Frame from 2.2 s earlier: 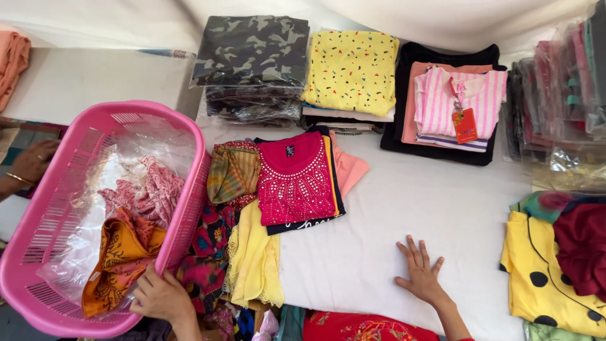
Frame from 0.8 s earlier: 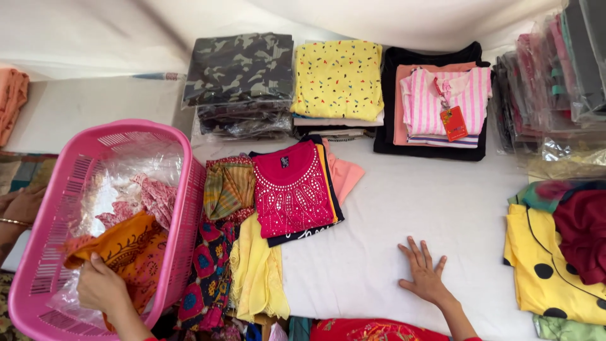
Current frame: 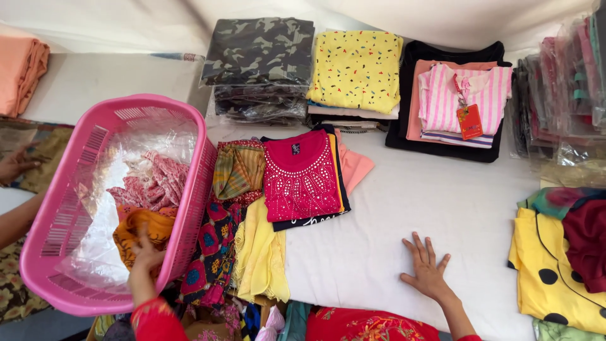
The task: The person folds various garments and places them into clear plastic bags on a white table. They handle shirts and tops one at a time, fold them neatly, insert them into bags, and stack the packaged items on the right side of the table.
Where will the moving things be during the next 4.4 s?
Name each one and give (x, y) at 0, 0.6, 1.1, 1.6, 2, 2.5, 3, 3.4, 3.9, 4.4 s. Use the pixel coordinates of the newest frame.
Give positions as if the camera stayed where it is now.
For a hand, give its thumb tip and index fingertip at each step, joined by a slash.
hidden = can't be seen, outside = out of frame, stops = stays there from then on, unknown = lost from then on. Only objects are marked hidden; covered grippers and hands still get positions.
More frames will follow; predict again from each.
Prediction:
orange patterned cloth: (144, 235) (134, 138) (158, 147) stops
pink and white patterned cloth: (153, 185) (156, 199) (159, 191) stops
clear plastic bag: hidden hidden (115, 253) (93, 209) (44, 161) (375, 232) (367, 241) (413, 218) (369, 258) (412, 274)
left hand: (175, 248)/(140, 223) (144, 221)/(129, 223) (137, 256)/(117, 244) (51, 211)/(22, 203) (111, 174)/(89, 159) (414, 279)/(433, 266) (431, 290)/(438, 271) (435, 281)/(441, 264) (389, 262)/(390, 254) (398, 288)/(396, 259)
right hand: (402, 280)/(405, 242) (401, 279)/(405, 241) (401, 280)/(405, 242) (401, 280)/(404, 242) (404, 279)/(409, 243) (448, 250)/(439, 235) (457, 256)/(433, 241) (477, 240)/(500, 230) (427, 278)/(429, 271) (462, 289)/(477, 287)

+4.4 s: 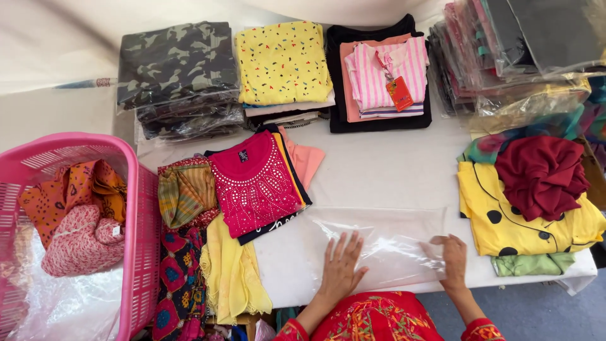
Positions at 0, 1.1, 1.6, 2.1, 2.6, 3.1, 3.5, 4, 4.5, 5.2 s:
clear plastic bag: (377, 246) (380, 200) (370, 192) (370, 183) (368, 184) (366, 185) (366, 184) (375, 187) stops
magenta sequined top: (255, 184) (255, 184) (255, 184) (258, 179) (236, 182) (237, 184) (241, 176) (396, 186) (395, 193) (377, 203)
left hand: (367, 263)/(359, 237) (375, 223)/(379, 196) (358, 210)/(362, 198) (287, 215)/(282, 197) (240, 219)/(238, 217) (243, 214)/(240, 221) (253, 198)/(247, 200) (383, 222)/(385, 202) (367, 214)/(368, 201) (361, 221)/(351, 217)
right hand: (422, 247)/(433, 241) (401, 227)/(406, 205) (414, 237)/(396, 214) (395, 228)/(397, 204) (393, 231)/(396, 206) (391, 231)/(401, 203) (392, 230)/(400, 209) (397, 230)/(408, 212) (393, 226)/(386, 203) (363, 213)/(367, 202)

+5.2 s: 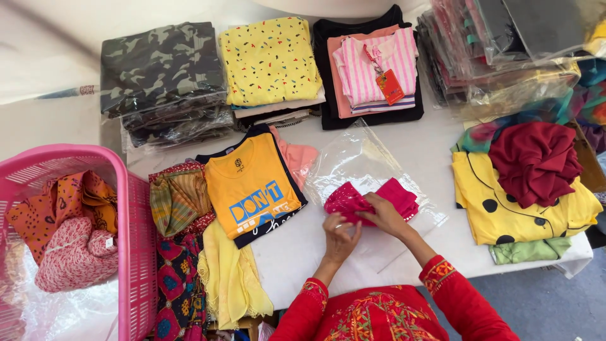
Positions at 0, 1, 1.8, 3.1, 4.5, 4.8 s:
clear plastic bag: (371, 188) (359, 189) (364, 186) (365, 182) (354, 177) (365, 181)
magenta sequined top: (372, 202) (437, 242) (421, 250) (400, 229) (378, 213) (387, 212)
left hand: (357, 221)/(347, 218) (398, 232)/(403, 224) (396, 211)/(403, 203) (394, 214)/(400, 204) (386, 231)/(387, 210) (385, 246)/(373, 220)
right hand: (359, 213)/(362, 202) (445, 252)/(442, 242) (426, 255)/(424, 236) (399, 224)/(401, 206) (368, 214)/(357, 192) (379, 219)/(381, 189)

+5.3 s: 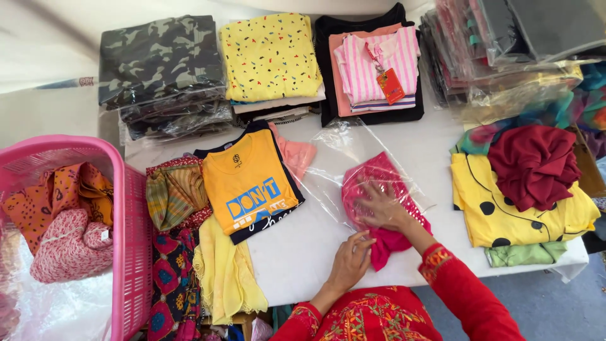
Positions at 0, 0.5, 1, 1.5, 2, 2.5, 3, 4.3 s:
clear plastic bag: (367, 185) (368, 189) (363, 183) (361, 184) (361, 186) (361, 187) (355, 183) (355, 200)
magenta sequined top: (383, 207) (373, 198) (360, 189) (356, 180) (357, 185) (356, 187) (348, 177) (350, 194)
left hand: (368, 251)/(370, 239) (372, 251)/(370, 235) (367, 249)/(364, 232) (359, 244)/(356, 230) (355, 243)/(354, 231) (357, 244)/(357, 234) (349, 240)/(346, 229) (340, 258)/(336, 249)
right hand: (357, 220)/(358, 200) (345, 216)/(333, 198) (337, 206)/(331, 179) (365, 218)/(364, 195) (367, 247)/(359, 230) (338, 217)/(338, 185) (351, 200)/(351, 176) (414, 220)/(417, 213)

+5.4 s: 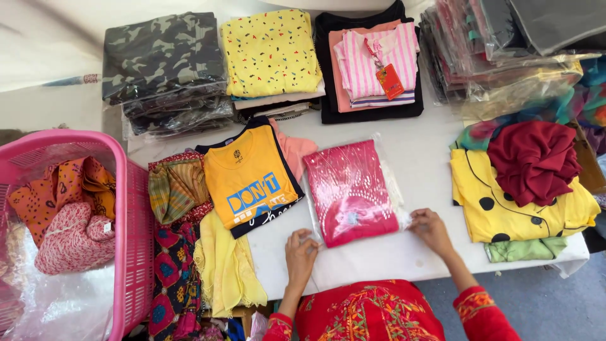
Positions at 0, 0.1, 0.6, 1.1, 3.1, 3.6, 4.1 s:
clear plastic bag: (354, 193) (356, 197) (352, 194) (353, 194) outside outside outside
magenta sequined top: (351, 193) (352, 197) (350, 194) (351, 194) outside outside outside
left hand: (316, 248)/(315, 245) (313, 251)/(314, 246) (348, 227)/(337, 203) (345, 226)/(334, 203) outside outside (531, 21)/outside
right hand: (413, 225)/(411, 224) (416, 230)/(409, 223) (366, 217)/(372, 190) (370, 214)/(377, 188) unknown

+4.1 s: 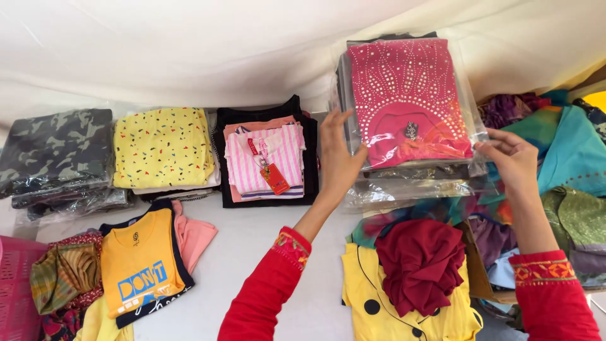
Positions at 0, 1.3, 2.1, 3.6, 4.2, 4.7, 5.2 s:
clear plastic bag: (409, 102) (404, 103) (425, 86) stops
magenta sequined top: (409, 102) (404, 103) (425, 87) stops
left hand: (364, 144)/(343, 111) (380, 121)/(363, 83) (270, 340)/(262, 323) outside outside outside unknown
right hand: (480, 146)/(482, 132) (427, 110)/(436, 74) (249, 324)/(245, 299) (241, 308)/(249, 280) stops

